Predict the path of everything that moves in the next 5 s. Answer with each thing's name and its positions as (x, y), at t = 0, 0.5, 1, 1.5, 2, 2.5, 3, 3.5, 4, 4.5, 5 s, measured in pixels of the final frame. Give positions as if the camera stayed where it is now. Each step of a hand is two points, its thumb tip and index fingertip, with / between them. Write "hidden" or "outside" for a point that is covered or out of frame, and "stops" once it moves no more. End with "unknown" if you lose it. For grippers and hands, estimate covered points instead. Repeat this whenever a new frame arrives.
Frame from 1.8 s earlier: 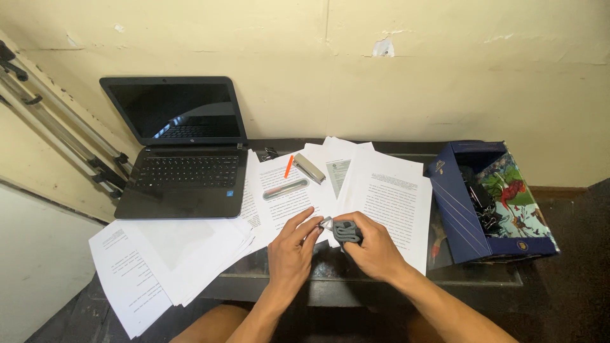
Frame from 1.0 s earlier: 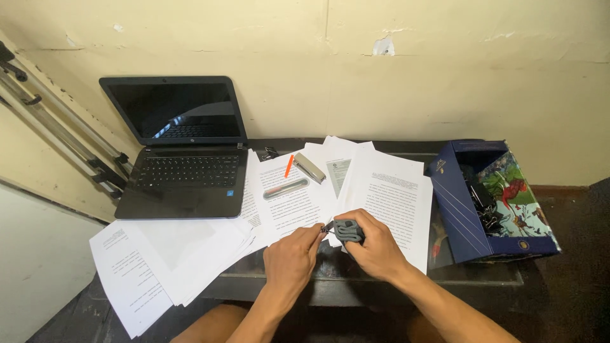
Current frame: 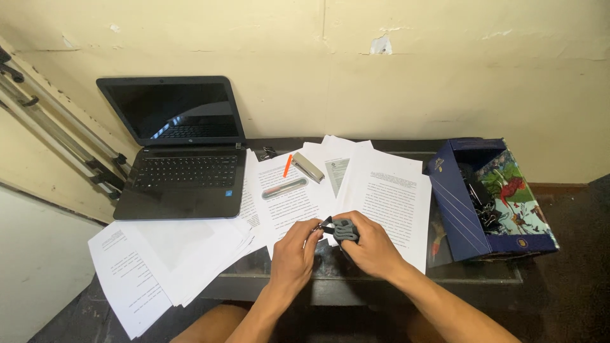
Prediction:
folded gray cloth: (345, 232) (351, 230) (350, 228) (337, 232) (340, 229) (337, 233) (335, 237) (330, 240) (333, 238) stops
left hand: (318, 231)/(322, 223) (326, 236)/(325, 229) (333, 241)/(328, 248) (317, 227)/(315, 235) (323, 234)/(324, 241) (322, 233)/(322, 241) (321, 232)/(319, 242) (312, 226)/(311, 235) (315, 228)/(316, 238) (321, 232)/(320, 241) (321, 232)/(319, 242)
right hand: (349, 241)/(334, 222) (353, 238)/(339, 219) (354, 235)/(338, 219) (341, 242)/(332, 223) (339, 241)/(331, 213) (346, 238)/(332, 221) (338, 241)/(329, 225) (343, 250)/(324, 229) (333, 245)/(326, 228) (343, 242)/(328, 223) (340, 243)/(329, 224)

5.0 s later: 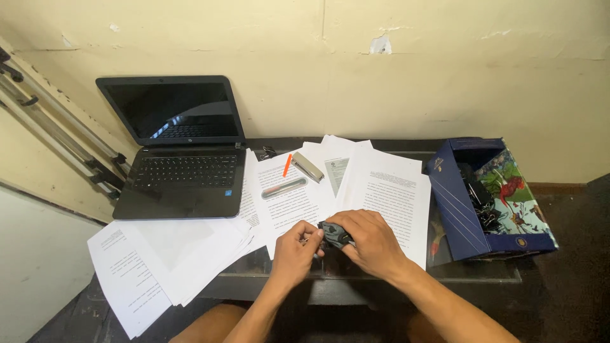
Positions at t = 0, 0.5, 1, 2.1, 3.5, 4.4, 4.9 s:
left hand: (321, 231)/(319, 241) (315, 225)/(314, 236) (323, 231)/(322, 241) (317, 226)/(315, 238) (318, 228)/(313, 240) (315, 224)/(313, 236) (315, 224)/(309, 230)

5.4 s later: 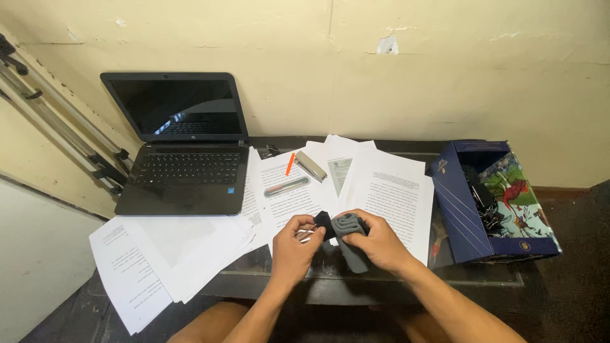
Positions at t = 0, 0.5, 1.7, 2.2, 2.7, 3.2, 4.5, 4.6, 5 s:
folded gray cloth: (350, 235) (352, 227) (359, 227) (365, 225) (366, 232) (365, 229) (367, 230) stops
right hand: (345, 236)/(336, 224) (347, 239)/(335, 220) (353, 238)/(338, 220) (353, 236)/(339, 219) (343, 232)/(343, 219) (346, 229)/(344, 224) (373, 232)/(377, 216) (373, 231)/(377, 218) (376, 239)/(372, 227)

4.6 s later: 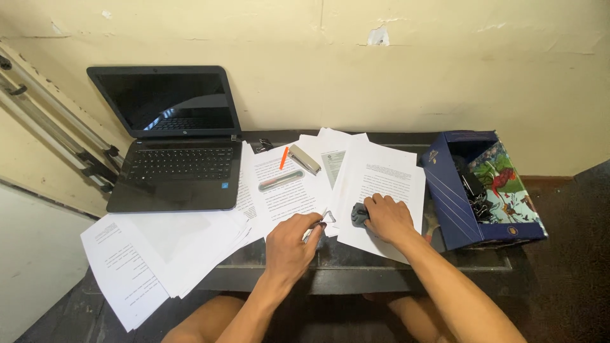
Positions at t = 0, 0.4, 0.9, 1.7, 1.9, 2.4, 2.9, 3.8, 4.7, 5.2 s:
folded gray cloth: (361, 215) (364, 217) (376, 228) (377, 223) (397, 209) stops
black binder clip: (327, 218) (328, 218) (327, 217) (322, 217) (323, 216) (332, 221) (344, 210) (340, 222) (327, 215) (327, 222)
left hand: (317, 226)/(319, 220) (318, 225)/(319, 219) (317, 223)/(319, 218) (317, 223)/(315, 217) (322, 225)/(314, 216) (326, 227)/(326, 222) (322, 222)/(329, 216) (318, 216)/(322, 216) (312, 216)/(314, 213) (308, 213)/(311, 214)
right hand: (367, 221)/(371, 209) (370, 228)/(366, 217) (356, 214)/(370, 202) (372, 206)/(380, 214) (367, 203)/(372, 209) (338, 228)/(332, 214) (349, 213)/(341, 192) (343, 219)/(329, 207) (343, 218)/(332, 219) (342, 222)/(334, 230)

